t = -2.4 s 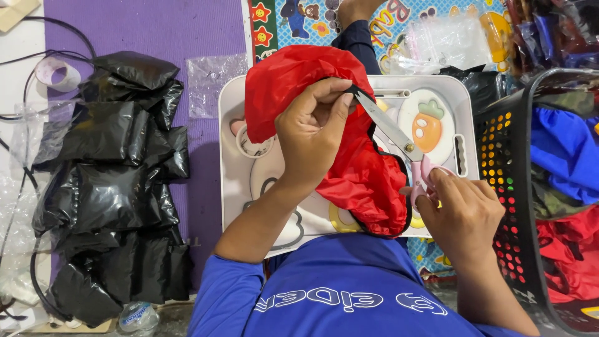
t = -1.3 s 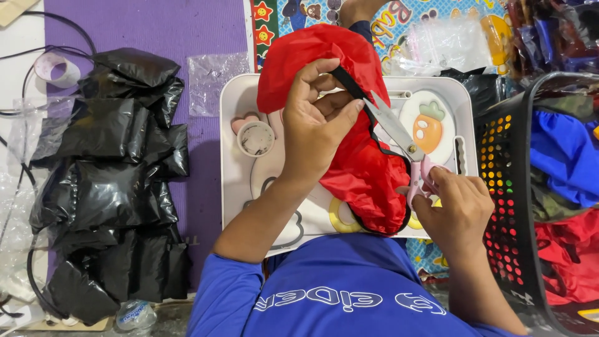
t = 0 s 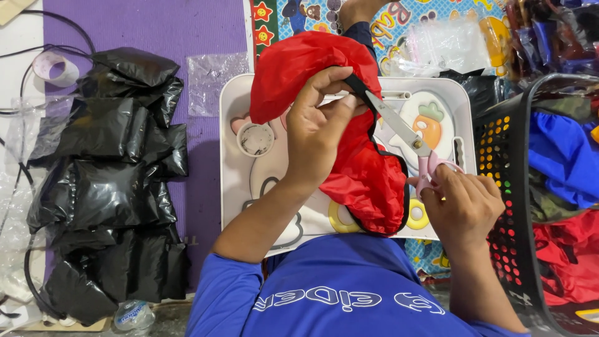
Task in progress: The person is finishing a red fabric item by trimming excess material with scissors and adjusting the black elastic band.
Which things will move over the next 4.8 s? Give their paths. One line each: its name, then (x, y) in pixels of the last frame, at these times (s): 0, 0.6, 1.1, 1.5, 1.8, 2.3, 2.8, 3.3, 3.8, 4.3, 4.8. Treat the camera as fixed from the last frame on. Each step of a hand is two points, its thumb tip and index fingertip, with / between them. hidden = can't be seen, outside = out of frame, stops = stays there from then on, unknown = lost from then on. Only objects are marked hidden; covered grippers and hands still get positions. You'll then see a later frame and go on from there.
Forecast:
red fabric cover with black elastic: (348, 133) (357, 137) (368, 140) (366, 141) (371, 138) (369, 135) (375, 132) (382, 158) (387, 165) (384, 159) (378, 150)
pink-handled scissors: (418, 145) (454, 94) (464, 78) (499, 99) (484, 94) (459, 103) (477, 107) (449, 85) (432, 78) (436, 76) (478, 131)
left hand: (351, 100)/(350, 72) (365, 109)/(338, 92) (369, 116)/(338, 100) (362, 109)/(333, 98) (368, 116)/(340, 100) (360, 109)/(351, 83) (370, 111)/(361, 76) (371, 112)/(372, 123) (369, 132)/(371, 130) (374, 127)/(367, 120) (357, 105)/(352, 107)
right hand: (426, 166)/(436, 179) (381, 132)/(416, 123) (390, 111)/(419, 112) (418, 102)/(446, 112) (402, 114)/(434, 121) (390, 122)/(420, 122) (403, 122)/(435, 121) (401, 121)/(421, 115) (388, 123)/(404, 113) (387, 118)/(404, 109) (422, 176)/(467, 147)

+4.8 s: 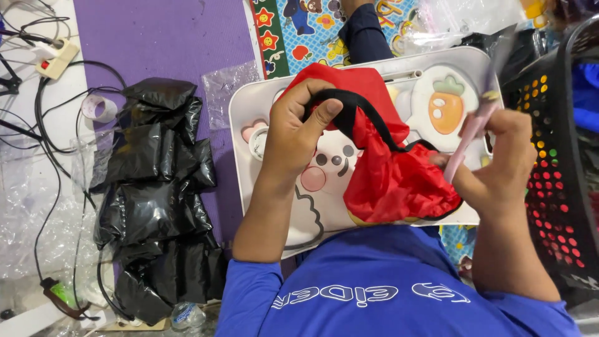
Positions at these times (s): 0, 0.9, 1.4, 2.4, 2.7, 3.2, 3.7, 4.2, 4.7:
red fabric cover with black elastic: (370, 140) (368, 143) (369, 141) (363, 135) (356, 134) (355, 99) (352, 119) (308, 108) (306, 109)
pink-handled scissors: (488, 101) (416, 134) (440, 125) (453, 115) (418, 66) (473, 48) (481, 69) (448, 136) (472, 151)
left hand: (339, 99)/(338, 101) (350, 118)/(356, 106) (350, 117)/(352, 111) (351, 114)/(358, 107) (358, 109)/(362, 116) (341, 100)/(335, 116) (285, 83)/(285, 84) (247, 106)/(245, 92) (268, 94)/(273, 97)
right hand: (431, 159)/(479, 121) (459, 157)/(458, 159) (465, 152)/(464, 150) (425, 159)/(442, 152) (377, 124)/(394, 109) (410, 87)/(427, 80) (441, 111)/(458, 102) (455, 155)/(466, 165) (402, 130)/(423, 118)

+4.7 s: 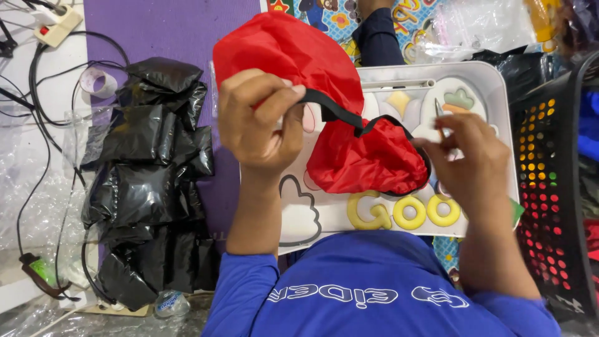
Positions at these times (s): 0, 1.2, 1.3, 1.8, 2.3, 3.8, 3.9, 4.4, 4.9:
red fabric cover with black elastic: (332, 108) (336, 67) (336, 73) (349, 78) (365, 112) (350, 87) (352, 90) (351, 104) (357, 96)
left hand: (294, 88)/(301, 92) (256, 76)/(258, 102) (256, 71)/(261, 98) (268, 96)/(271, 97) (269, 105)/(281, 102) (193, 88)/(205, 69) (208, 93)/(233, 85) (208, 123)/(206, 130) (228, 100)/(226, 88)
right hand: (414, 139)/(438, 130) (414, 77)/(413, 86) (404, 78)/(398, 89) (413, 57)/(405, 59) (421, 61)/(416, 71) (406, 49)/(395, 43) (394, 54)/(396, 58) (411, 45)/(420, 70) (389, 53)/(393, 60)

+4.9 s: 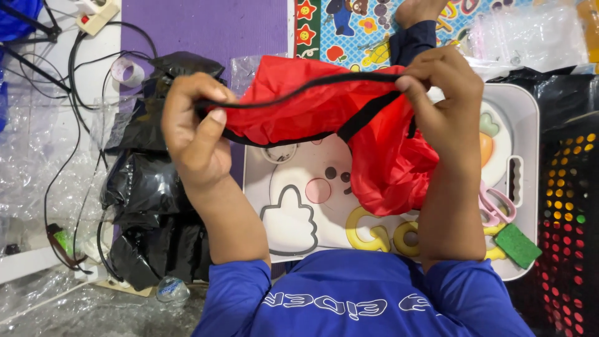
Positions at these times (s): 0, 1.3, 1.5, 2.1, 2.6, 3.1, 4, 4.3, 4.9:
red fabric cover with black elastic: (356, 117) (386, 96) (375, 79) (352, 93) (344, 82) (358, 71) (355, 85) (356, 93) (358, 96)
left hand: (219, 113)/(219, 100) (369, 141)/(378, 132) (375, 116)/(388, 130) (305, 107)/(313, 90) (324, 101)/(336, 88) (303, 100)/(331, 91) (297, 103)/(309, 78) (287, 113)/(296, 91) (299, 107)/(324, 79)
right hand: (399, 73)/(403, 80) (433, 87)/(446, 79) (421, 87)/(439, 84) (374, 100)/(397, 97) (388, 82)/(389, 99) (447, 61)/(437, 78) (381, 87)/(383, 107) (389, 103)/(407, 86) (461, 67)/(439, 86)

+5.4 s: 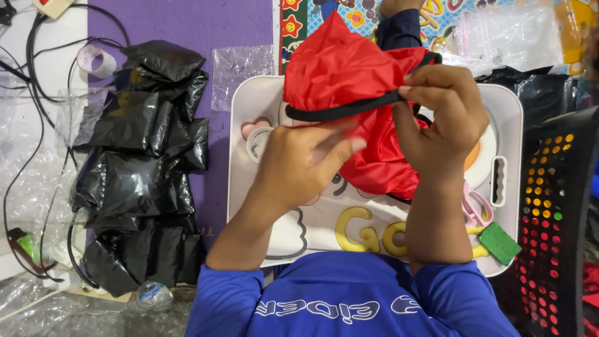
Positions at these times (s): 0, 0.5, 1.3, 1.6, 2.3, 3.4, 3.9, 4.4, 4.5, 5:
red fabric cover with black elastic: (360, 98) (372, 115) (366, 133) (366, 130) (355, 127) (360, 156) (367, 158) (365, 161) (362, 163) (355, 137)
left hand: (360, 141)/(359, 125) (313, 101)/(317, 95) (316, 128)/(313, 128) (296, 98)/(306, 101) (248, 121)/(255, 129) (294, 121)/(262, 153) (320, 135)/(310, 153) (341, 146)/(315, 159) (352, 150)/(325, 162) (290, 110)/(302, 126)
right hand: (402, 89)/(408, 95) (403, 94)/(399, 106) (415, 77)/(409, 87) (402, 79)/(401, 86) (450, 96)/(442, 99) (435, 100)/(434, 118) (422, 100)/(420, 113) (390, 135)/(410, 105) (361, 133)/(369, 124) (433, 111)/(441, 125)

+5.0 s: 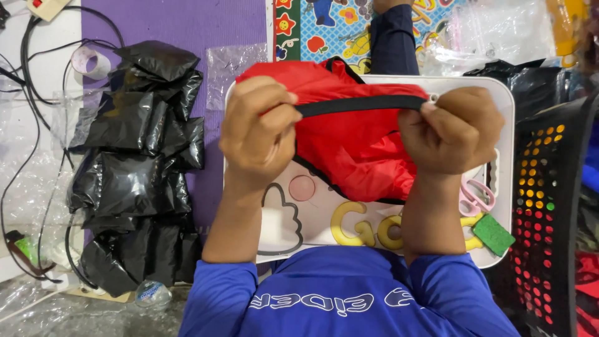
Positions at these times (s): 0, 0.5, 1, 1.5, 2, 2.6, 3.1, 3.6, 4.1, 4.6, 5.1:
red fabric cover with black elastic: (346, 126) (338, 111) (348, 117) (334, 123) (331, 127) (327, 128) (327, 117) (338, 157) (333, 145) (338, 150) (340, 81)
left hand: (281, 100)/(294, 115) (229, 109)/(266, 122) (276, 100)/(328, 99) (305, 115)/(303, 128) (305, 115)/(305, 127) (312, 116)/(314, 125) (245, 93)/(255, 82) (239, 94)/(244, 129) (279, 107)/(292, 97) (332, 112)/(338, 107) (252, 106)/(275, 126)
right hand: (423, 99)/(431, 112) (466, 95)/(465, 116) (459, 87)/(452, 92) (408, 109)/(419, 134) (403, 100)/(402, 116) (371, 107)/(372, 123) (427, 86)/(426, 79) (460, 86)/(459, 87) (439, 63)/(443, 68) (373, 107)/(371, 109) (470, 88)/(468, 97)

